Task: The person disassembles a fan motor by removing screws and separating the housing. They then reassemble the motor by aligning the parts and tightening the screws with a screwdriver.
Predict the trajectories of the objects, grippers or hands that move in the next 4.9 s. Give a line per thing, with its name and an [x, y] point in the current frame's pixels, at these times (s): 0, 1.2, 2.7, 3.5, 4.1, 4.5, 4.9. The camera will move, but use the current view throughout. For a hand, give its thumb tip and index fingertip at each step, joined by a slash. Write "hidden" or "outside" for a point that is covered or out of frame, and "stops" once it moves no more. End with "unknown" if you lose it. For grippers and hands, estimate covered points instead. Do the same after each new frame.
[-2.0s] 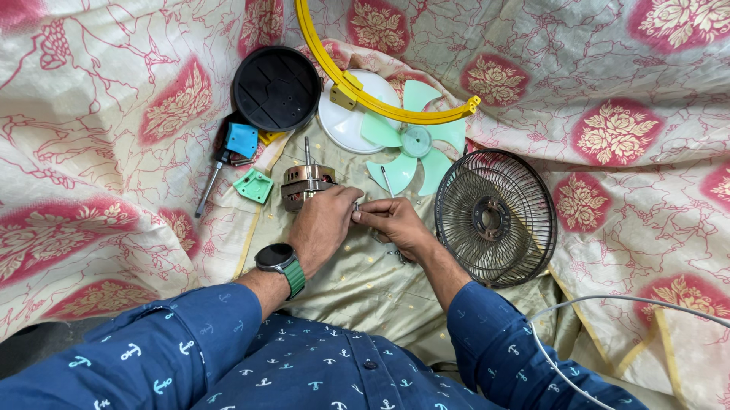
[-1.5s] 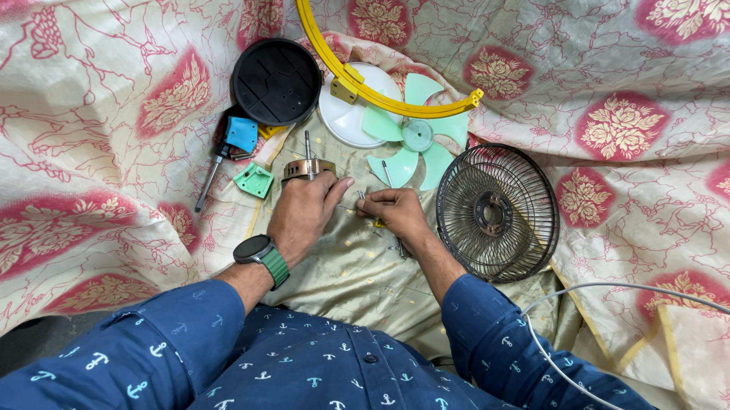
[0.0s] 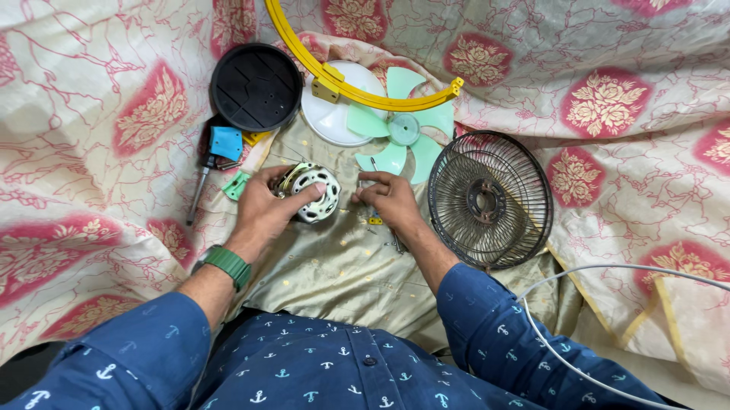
metal fan motor: [307, 191] [310, 182] [319, 196] [323, 194] [319, 194] [319, 188] [319, 186]
small silver screw: [359, 186] [335, 160] [335, 168] [340, 170] [342, 180] stops
left hand: [324, 187]/[293, 168] [302, 170]/[300, 172] [323, 174]/[304, 179] [334, 185]/[319, 165] [341, 203]/[316, 163] [343, 211]/[319, 161] [340, 209]/[318, 159]
right hand: [358, 191]/[358, 176] [341, 162]/[340, 151] [341, 173]/[341, 161] [349, 174]/[344, 164] [349, 185]/[348, 173] stops

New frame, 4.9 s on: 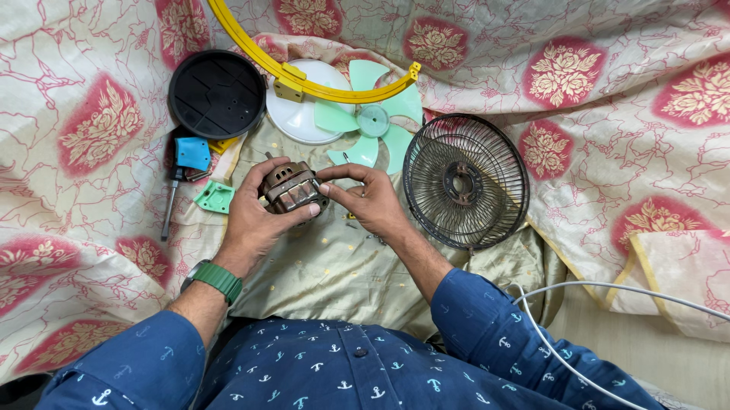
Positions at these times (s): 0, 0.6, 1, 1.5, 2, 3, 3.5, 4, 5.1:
metal fan motor: [293, 190] [295, 196] [293, 205] [291, 204] stops
left hand: [316, 211]/[289, 163] [318, 219]/[291, 169] [305, 233]/[296, 180] [304, 230]/[291, 177] [307, 216]/[291, 181] [292, 219]/[291, 179] stops
right hand: [324, 190]/[320, 178] [326, 186]/[324, 181] [355, 186]/[340, 193] [360, 201]/[345, 187] [351, 196]/[341, 186] [311, 199]/[312, 188] [304, 197]/[303, 186] [302, 197]/[304, 188] [306, 198]/[308, 192]

